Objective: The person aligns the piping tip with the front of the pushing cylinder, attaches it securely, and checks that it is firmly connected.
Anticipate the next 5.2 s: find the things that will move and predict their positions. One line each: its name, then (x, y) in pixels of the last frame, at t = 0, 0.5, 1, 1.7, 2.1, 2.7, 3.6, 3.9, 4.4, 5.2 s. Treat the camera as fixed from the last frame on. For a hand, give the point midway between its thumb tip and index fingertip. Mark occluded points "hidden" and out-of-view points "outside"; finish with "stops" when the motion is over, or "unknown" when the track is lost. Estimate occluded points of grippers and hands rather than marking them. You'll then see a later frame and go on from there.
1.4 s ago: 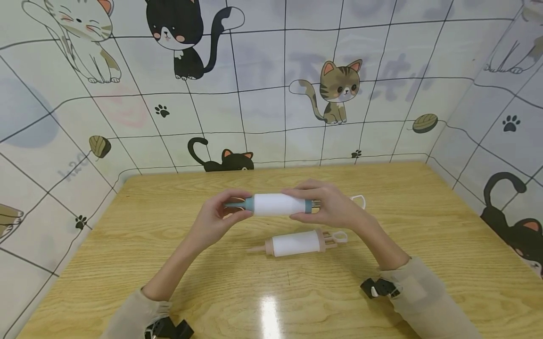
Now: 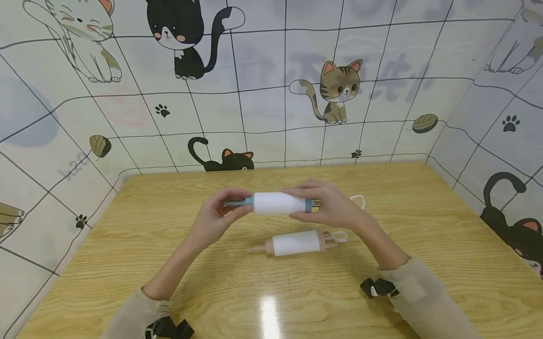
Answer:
left hand: (253, 204) (252, 202) (253, 204) (252, 202) (253, 204) (253, 206) (255, 210) (256, 214) (256, 212) (259, 216)

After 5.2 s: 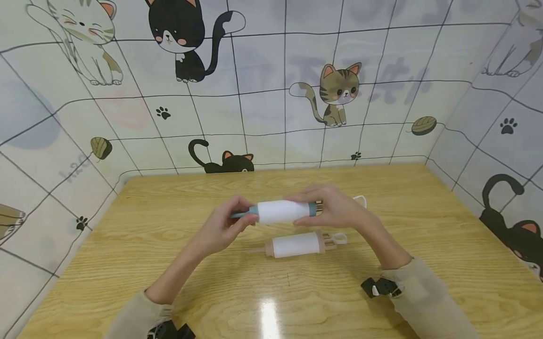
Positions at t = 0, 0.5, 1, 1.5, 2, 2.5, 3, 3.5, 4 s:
left hand: (259, 217) (258, 213) (259, 208) (261, 204) (259, 203) (265, 205) (268, 210) stops
right hand: (294, 212) (297, 207) (305, 204) (310, 200) (314, 200) (314, 200) (314, 203) (315, 206) (317, 207)

